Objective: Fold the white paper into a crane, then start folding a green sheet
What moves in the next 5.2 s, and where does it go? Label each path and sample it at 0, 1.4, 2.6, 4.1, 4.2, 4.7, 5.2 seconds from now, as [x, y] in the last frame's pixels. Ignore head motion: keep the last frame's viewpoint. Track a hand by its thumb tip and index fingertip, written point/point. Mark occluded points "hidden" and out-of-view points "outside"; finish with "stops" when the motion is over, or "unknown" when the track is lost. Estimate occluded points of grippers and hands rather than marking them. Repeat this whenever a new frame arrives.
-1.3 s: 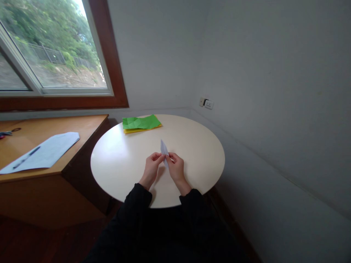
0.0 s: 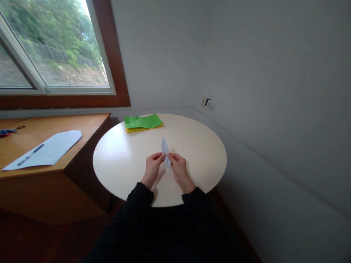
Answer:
white folded paper: [166, 153] [165, 157] [168, 160] stops

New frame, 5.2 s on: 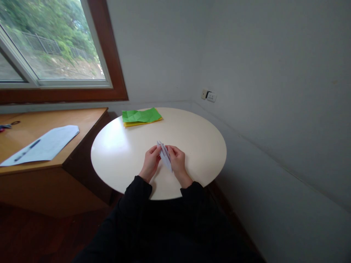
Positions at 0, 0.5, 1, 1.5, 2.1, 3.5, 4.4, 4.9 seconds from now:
white folded paper: [165, 156] [160, 154] [165, 148] [165, 147] [164, 150] [164, 147] [165, 145] [163, 144]
left hand: [162, 146]/[164, 147] [156, 143]/[157, 142] [164, 147]/[164, 146] [168, 150]/[166, 148] [165, 148]/[163, 147] [166, 150]/[160, 150] [165, 149]/[164, 147] [164, 148]/[161, 148]
right hand: [168, 146]/[165, 148] [160, 153]/[160, 151] [166, 149]/[167, 149] [167, 149]/[168, 150] [166, 149]/[167, 149] stops

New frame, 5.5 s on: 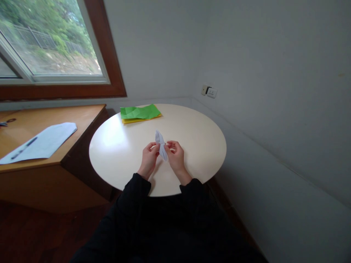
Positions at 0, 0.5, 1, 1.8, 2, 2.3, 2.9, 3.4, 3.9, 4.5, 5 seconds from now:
white folded paper: [162, 146] [162, 147] [161, 147] [168, 151] [168, 151] [171, 151] [165, 134] [160, 130] [159, 130] [159, 132] [158, 129]
left hand: [161, 143]/[159, 145] [161, 143]/[160, 146] [162, 143]/[159, 147] [170, 147]/[167, 152] [170, 148]/[167, 150] [173, 148]/[169, 147] [164, 136]/[163, 135] [157, 133]/[157, 131] [155, 131]/[154, 129] [158, 131]/[156, 131] [162, 129]/[155, 130]
right hand: [165, 145]/[167, 143] [164, 145]/[164, 144] [164, 145]/[165, 147] [169, 142]/[170, 143] [172, 142]/[174, 134] [176, 142]/[175, 144] [169, 129]/[170, 132] [167, 125]/[169, 128] [168, 127]/[167, 127] [161, 133]/[160, 130] [162, 130]/[163, 130]

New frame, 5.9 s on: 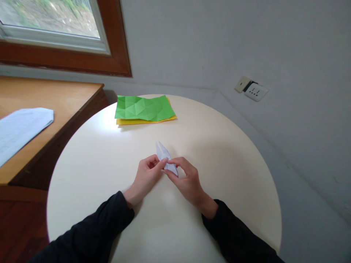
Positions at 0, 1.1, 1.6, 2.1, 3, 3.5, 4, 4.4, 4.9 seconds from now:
white folded paper: [167, 159] [172, 166] [173, 171] [174, 173] [172, 177] [170, 172] [170, 165] [171, 171] [169, 174]
left hand: [168, 159]/[165, 167] [171, 165]/[169, 168] [172, 169]/[173, 170] [170, 168]/[172, 172] [170, 168]/[166, 176] [169, 162]/[164, 172] [166, 164]/[164, 169] [163, 170]/[162, 177] [163, 167]/[170, 166]
right hand: [167, 169]/[167, 164] [177, 163]/[179, 168] [175, 169]/[180, 168] [177, 168]/[181, 165] [176, 170]/[179, 165] [173, 168]/[178, 166] [175, 164]/[176, 156] [181, 171]/[176, 175] [180, 175]/[173, 181]

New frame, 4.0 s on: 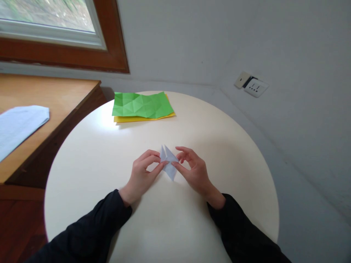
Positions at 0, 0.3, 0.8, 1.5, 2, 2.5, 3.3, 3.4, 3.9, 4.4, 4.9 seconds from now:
white folded paper: [169, 162] [170, 169] [168, 171] [171, 161] [170, 160] [170, 160] [167, 161] [167, 161] [164, 158] [162, 158] [159, 156]
left hand: [165, 162]/[163, 166] [161, 167]/[160, 174] [162, 165]/[169, 164] [167, 159]/[158, 157] [168, 160]/[164, 161] [171, 162]/[168, 165] [171, 162]/[169, 161] [171, 162]/[169, 162] [168, 157]/[165, 153] [167, 157]/[163, 155] [162, 154]/[158, 153]
right hand: [173, 161]/[175, 153] [180, 168]/[175, 172] [178, 172]/[172, 178] [178, 160]/[181, 158] [172, 164]/[174, 162] [171, 164]/[173, 165] [172, 164]/[174, 152] [172, 163]/[174, 151] [171, 162]/[174, 154] [169, 163]/[172, 157] [170, 163]/[171, 156]

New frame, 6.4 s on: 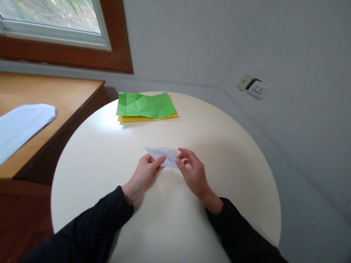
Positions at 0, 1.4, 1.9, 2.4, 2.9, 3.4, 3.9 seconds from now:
white folded paper: [166, 157] [166, 155] [169, 154] [171, 154] [172, 154] [173, 158] [174, 157]
left hand: [169, 156]/[168, 155] [163, 152]/[156, 145] [165, 155]/[165, 152] [171, 160]/[168, 159] [169, 158]/[168, 159] [170, 165]/[174, 165] [169, 162]/[172, 166]
right hand: [178, 159]/[178, 151] [172, 166]/[165, 160] [174, 160]/[170, 159] [177, 157]/[174, 159] [177, 156]/[174, 157] [176, 161]/[172, 164] [176, 162]/[173, 160]

